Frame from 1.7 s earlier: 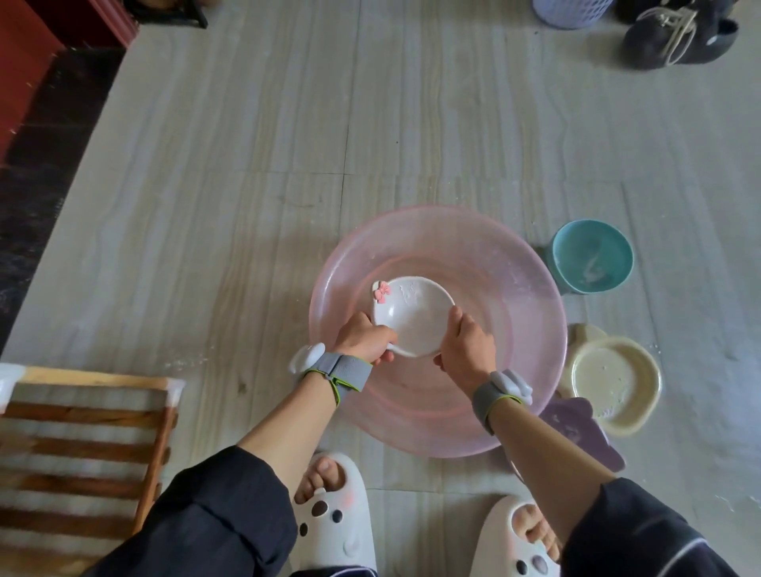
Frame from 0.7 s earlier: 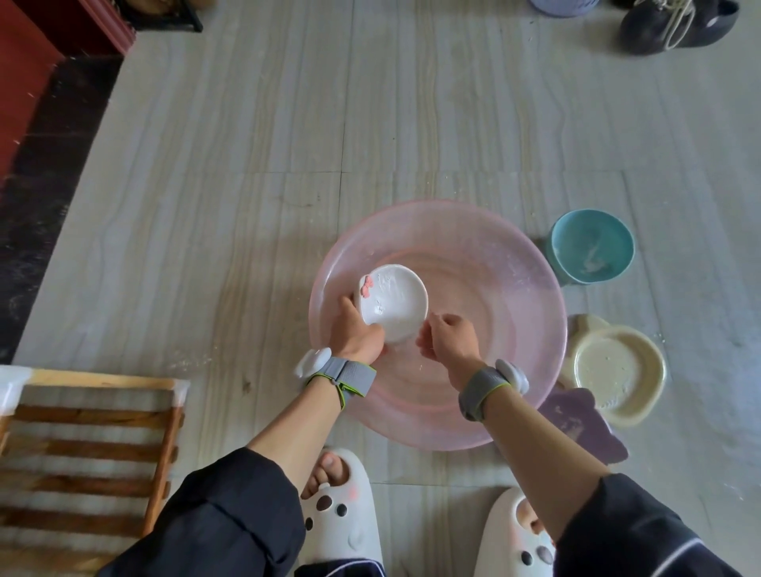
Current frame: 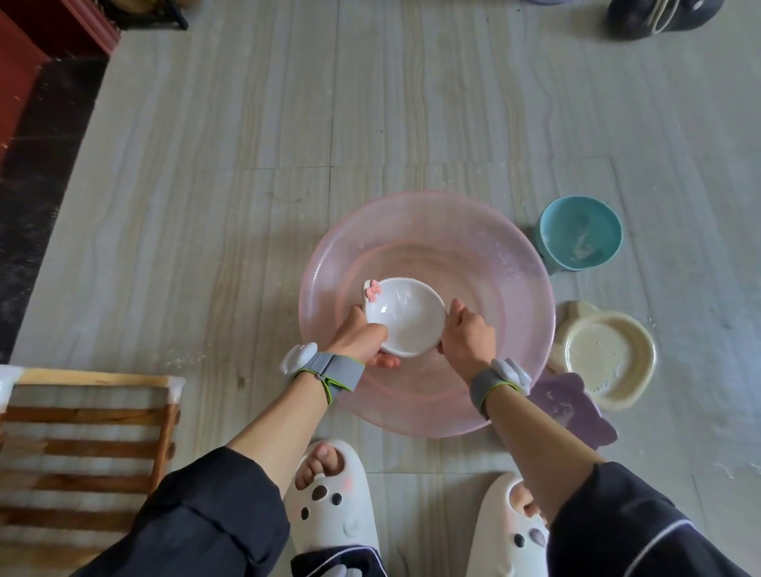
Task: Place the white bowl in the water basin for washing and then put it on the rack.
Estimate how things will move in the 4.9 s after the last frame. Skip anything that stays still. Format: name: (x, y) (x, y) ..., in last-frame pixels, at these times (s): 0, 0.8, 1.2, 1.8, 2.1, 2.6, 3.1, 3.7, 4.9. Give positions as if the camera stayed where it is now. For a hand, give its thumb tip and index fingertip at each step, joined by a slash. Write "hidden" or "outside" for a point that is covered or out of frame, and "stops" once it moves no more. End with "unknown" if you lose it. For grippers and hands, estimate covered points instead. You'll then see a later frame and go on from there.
white ceramic bowl with pink bow: (405, 316) (409, 314) (390, 312) (389, 303) (404, 310) (395, 310) (388, 304) (417, 311) (396, 325)
left hand: (379, 337)/(377, 317) (388, 332)/(380, 311) (369, 326)/(361, 305) (352, 311)/(351, 282) (380, 309)/(372, 297) (380, 324)/(370, 300) (375, 310)/(361, 277) (406, 321)/(370, 294) (386, 325)/(358, 307)
right hand: (458, 300)/(443, 327) (393, 317)/(436, 318) (468, 303)/(476, 316) (423, 312)/(418, 318) (420, 331)/(418, 331) (430, 324)/(423, 333) (423, 322)/(406, 302) (401, 334)/(424, 319) (439, 341)/(421, 323)

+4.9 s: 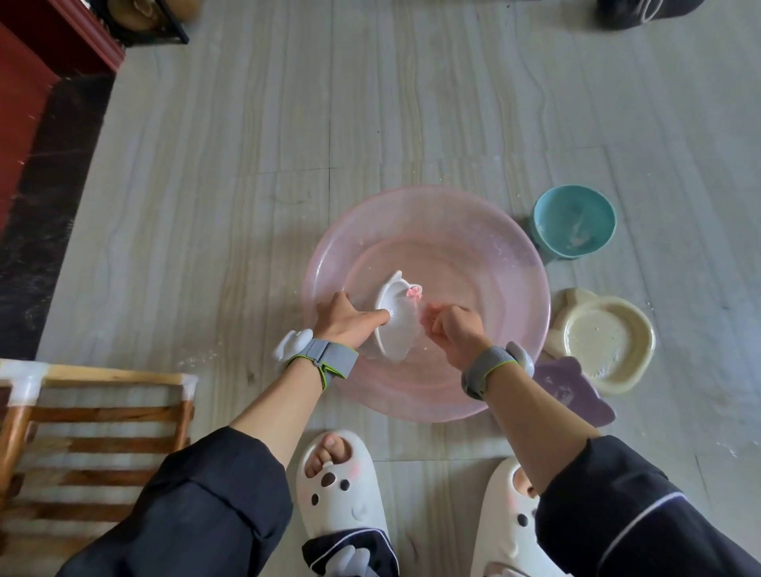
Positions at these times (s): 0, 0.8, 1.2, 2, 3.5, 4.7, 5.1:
white ceramic bowl with pink bow: (397, 316) (400, 313) (399, 320) (394, 306) (419, 298) (386, 280) (399, 298)
left hand: (387, 316)/(361, 301) (389, 310)/(377, 302) (391, 307)/(391, 316) (380, 307)/(372, 286) (367, 303)/(382, 315) (398, 285)/(379, 283) (385, 292)/(380, 290)
right hand: (440, 331)/(421, 314) (403, 312)/(422, 311) (419, 304)/(421, 312) (454, 329)/(467, 331) (440, 309)/(445, 296) (467, 315)/(467, 321) (448, 328)/(436, 320)

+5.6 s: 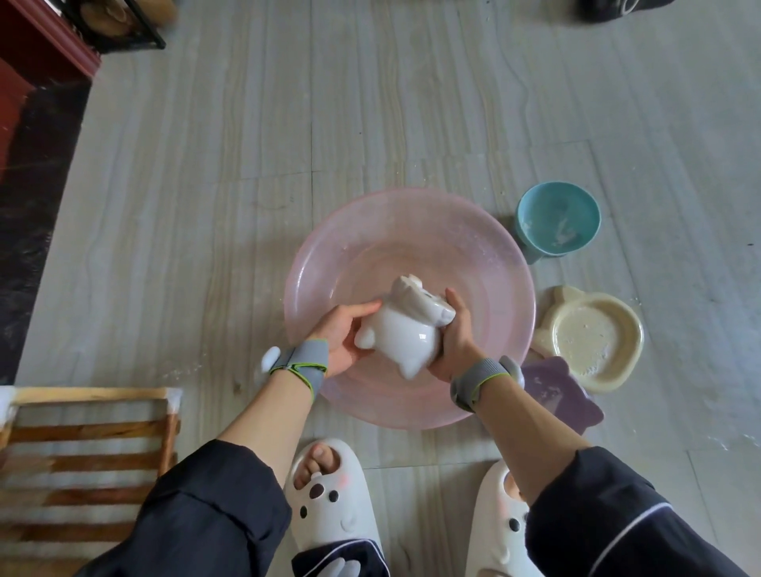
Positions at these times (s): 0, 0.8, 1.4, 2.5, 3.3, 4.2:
white ceramic bowl with pink bow: (407, 327) (389, 304) (372, 314) (392, 268) (409, 276) (415, 230)
left hand: (384, 306)/(393, 305) (370, 293)/(375, 293) (361, 299)/(359, 297) (322, 289)/(361, 309) (370, 299)/(345, 286) (342, 273)/(323, 228)
right hand: (447, 288)/(406, 300) (418, 299)/(404, 300) (440, 329)/(435, 331) (443, 243)/(415, 297) (444, 284)/(451, 248) (489, 276)/(478, 271)

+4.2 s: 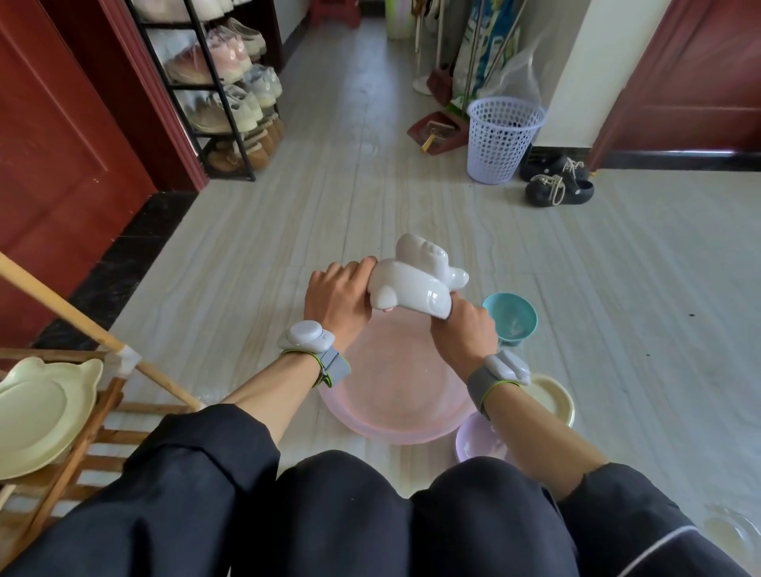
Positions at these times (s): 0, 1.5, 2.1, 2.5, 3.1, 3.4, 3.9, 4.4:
white ceramic bowl with pink bow: (413, 281) (386, 279) (383, 311) (395, 331) (413, 377) (419, 381) (377, 276) (162, 189)
left hand: (377, 292)/(369, 274) (334, 288)/(343, 274) (337, 300)/(364, 279) (361, 338)/(356, 315) (339, 418)/(341, 407) (337, 419)/(339, 413) (241, 340)/(254, 318) outside/(34, 284)
right hand: (447, 310)/(443, 310) (403, 276)/(404, 269) (385, 314)/(392, 274) (385, 326)/(412, 305) (402, 388)/(426, 352) (404, 385)/(428, 350) (382, 253)/(384, 268) (151, 149)/(159, 209)

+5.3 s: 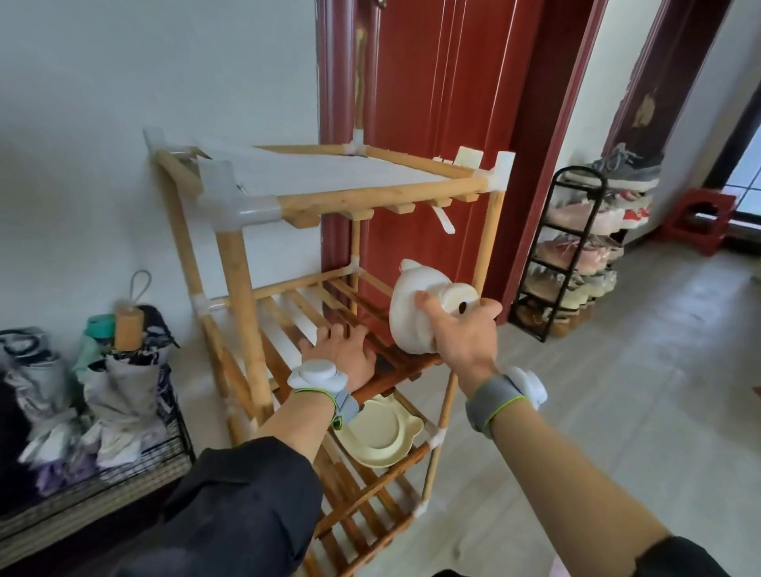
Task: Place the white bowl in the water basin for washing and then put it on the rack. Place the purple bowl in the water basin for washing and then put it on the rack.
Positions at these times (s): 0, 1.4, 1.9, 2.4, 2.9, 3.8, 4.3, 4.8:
white ceramic bowl with pink bow: (426, 309) (390, 323) (390, 323) hidden hidden hidden hidden hidden
left hand: (367, 343)/(364, 330) (351, 342)/(338, 326) (537, 383)/(550, 370) outside outside outside outside outside
right hand: (415, 288)/(465, 301) (420, 311)/(440, 295) (586, 432)/(572, 432) outside outside outside outside outside

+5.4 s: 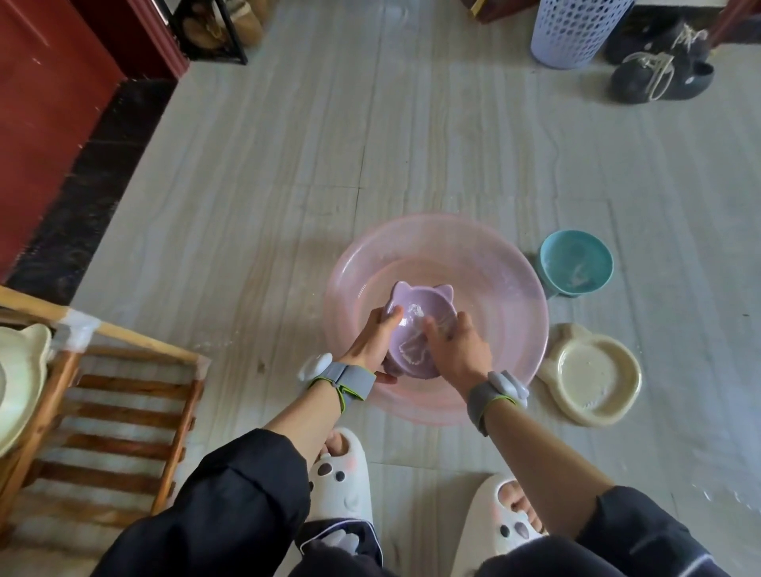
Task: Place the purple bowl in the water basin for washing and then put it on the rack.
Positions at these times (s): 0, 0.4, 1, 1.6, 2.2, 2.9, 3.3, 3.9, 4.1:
purple cat-ear bowl: (420, 330) (423, 337) (402, 317) (400, 319) (401, 318) (402, 320) (410, 315) (419, 314) (417, 322)
left hand: (402, 308)/(400, 319) (403, 314)/(400, 327) (389, 300)/(375, 305) (390, 301)/(372, 307) (390, 300)/(372, 310) (390, 300)/(373, 311) (399, 290)/(387, 306) (393, 330)/(397, 296) (392, 335)/(403, 307)
right hand: (430, 316)/(448, 332) (450, 315)/(458, 336) (472, 341)/(489, 342) (461, 342)/(489, 350) (469, 314)/(469, 331) (467, 295)/(440, 311) (418, 337)/(419, 345) (403, 332)/(435, 328) (444, 316)/(436, 342)

